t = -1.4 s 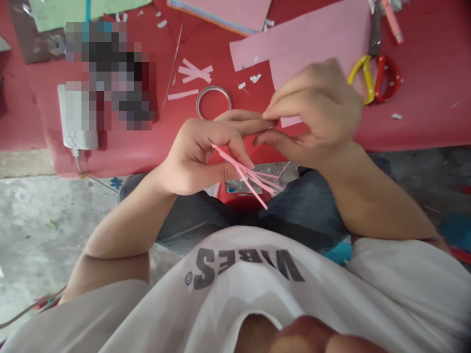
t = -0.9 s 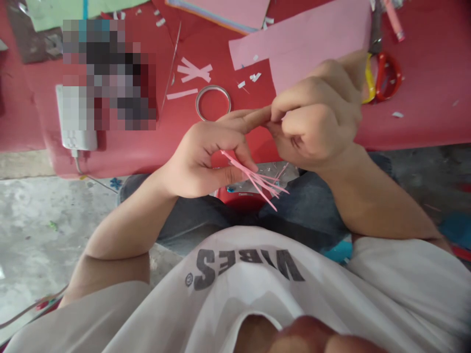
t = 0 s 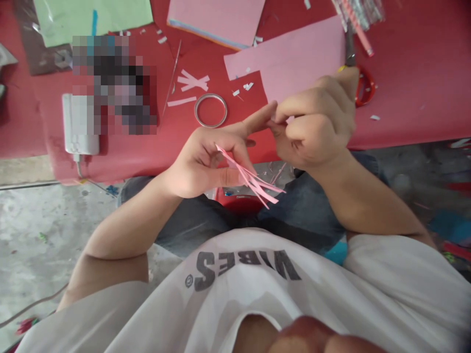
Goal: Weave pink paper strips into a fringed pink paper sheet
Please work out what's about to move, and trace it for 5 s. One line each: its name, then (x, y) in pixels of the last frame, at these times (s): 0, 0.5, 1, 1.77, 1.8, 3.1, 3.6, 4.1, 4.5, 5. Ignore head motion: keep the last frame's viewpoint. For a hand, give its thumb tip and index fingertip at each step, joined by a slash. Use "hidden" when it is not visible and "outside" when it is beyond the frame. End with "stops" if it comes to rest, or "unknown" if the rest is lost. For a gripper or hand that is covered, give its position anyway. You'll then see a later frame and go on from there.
fringed pink paper sheet: (249, 176) (217, 152) (234, 148) (253, 188) (255, 188) (246, 179) (216, 108) (213, 104) (230, 114) (214, 92)
left hand: (251, 183)/(252, 176) (217, 176)/(223, 164) (220, 165)/(239, 161) (255, 200)/(258, 186) (255, 201)/(257, 186) (287, 179)/(258, 183) (234, 130)/(225, 133) (226, 113)/(228, 134) (232, 120)/(235, 139) (221, 100)/(223, 114)
right hand: (269, 125)/(279, 129) (306, 108)/(329, 105) (296, 118)/(292, 114) (286, 127)/(273, 123) (284, 129)/(269, 119) (287, 117)/(288, 125) (264, 140)/(248, 119) (277, 112)/(269, 110) (276, 124)/(266, 124) (259, 121)/(257, 120)

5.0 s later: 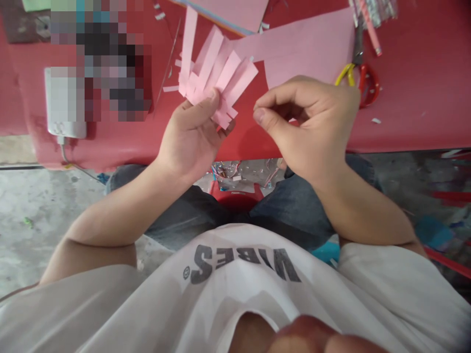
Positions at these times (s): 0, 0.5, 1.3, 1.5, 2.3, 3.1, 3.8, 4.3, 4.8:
fringed pink paper sheet: (212, 76) (227, 86) (218, 85) (216, 85) (212, 85) (217, 92) (222, 97) (230, 102) (241, 109)
left hand: (219, 86)/(221, 102) (233, 100)/(235, 100) (230, 101)/(232, 111) (230, 100)/(231, 108) (229, 102)/(228, 114) (234, 107)/(229, 116) (239, 110)/(230, 105) (244, 114)/(238, 114) (250, 119)/(246, 116)
right hand: (259, 113)/(257, 112) (248, 115)/(253, 112) (248, 130)/(241, 126) (249, 132)/(238, 130) (240, 149)/(236, 149) (244, 156)/(241, 159) (240, 126)/(240, 127) (245, 127)/(251, 130) (246, 129)/(271, 116)

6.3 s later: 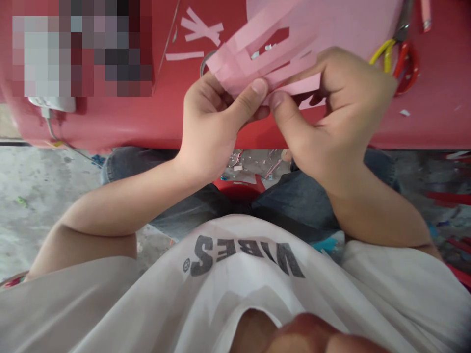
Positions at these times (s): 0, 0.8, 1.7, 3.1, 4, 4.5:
fringed pink paper sheet: (259, 57) (255, 58) (268, 50) (278, 53) (285, 61) (274, 55)
left hand: (270, 79)/(270, 75) (270, 69)/(263, 79) (290, 80)/(269, 83) (288, 95)/(274, 74) (276, 78)/(269, 84) (267, 73)/(264, 73)
right hand: (276, 95)/(281, 104) (273, 96)/(279, 107) (279, 95)/(280, 110) (297, 85)/(284, 101) (277, 92)/(278, 101) (282, 92)/(286, 92)

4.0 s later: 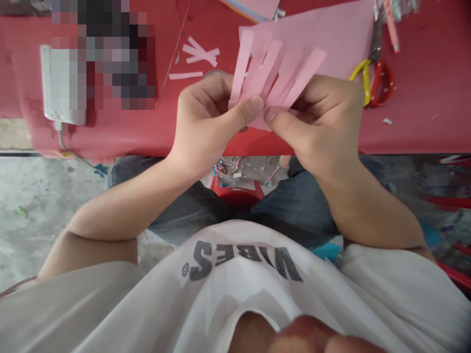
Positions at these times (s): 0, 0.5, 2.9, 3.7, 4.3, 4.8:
fringed pink paper sheet: (269, 83) (259, 79) (249, 116) (247, 115) (267, 172) (271, 179)
pink paper strip: (185, 76) (185, 76) (185, 76) (185, 76) (194, 91) (203, 109)
left hand: (262, 96)/(257, 101) (255, 92)/(252, 92) (235, 111)/(248, 114) (248, 130)/(250, 122) (260, 184)/(261, 178) (269, 194)/(265, 181)
right hand: (263, 108)/(266, 114) (266, 108)/(272, 107) unknown

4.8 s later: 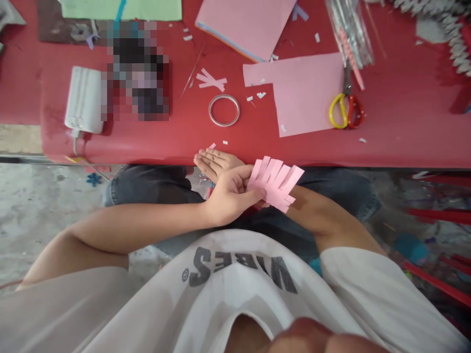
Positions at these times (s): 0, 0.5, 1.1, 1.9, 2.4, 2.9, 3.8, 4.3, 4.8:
fringed pink paper sheet: (273, 183) (277, 181) (280, 144) (277, 149) (271, 150) (269, 141) (276, 132) (273, 131) (271, 135)
pink paper strip: (220, 126) (228, 140) hidden hidden hidden hidden hidden hidden (270, 124)
left hand: (272, 195)/(268, 185) (278, 191)/(273, 180) (283, 147)/(275, 137) (269, 153)/(270, 143) (257, 152)/(266, 132) (264, 144)/(261, 141) (277, 134)/(265, 136) unknown

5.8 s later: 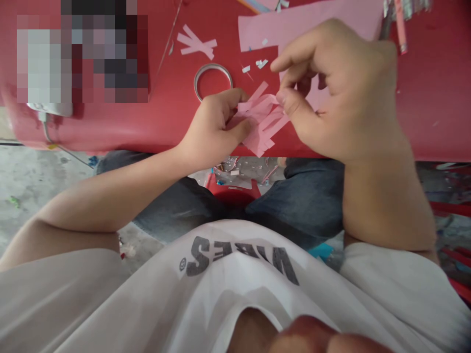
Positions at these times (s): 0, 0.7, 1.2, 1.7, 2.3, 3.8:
fringed pink paper sheet: (263, 122) (265, 122) (264, 121) (263, 122) (259, 119) (252, 111)
pink paper strip: (259, 106) (259, 105) (259, 103) (257, 103) (250, 107) (247, 108)
left hand: (264, 120)/(246, 122) (265, 119)/(248, 123) (265, 118)/(250, 123) (266, 117)/(252, 122) (256, 128)/(249, 114) (254, 119)/(241, 112)
right hand: (295, 94)/(269, 74) (301, 95)/(277, 56) (300, 90)/(280, 53) (293, 92)/(277, 57) (291, 105)/(272, 60) (288, 111)/(257, 63)

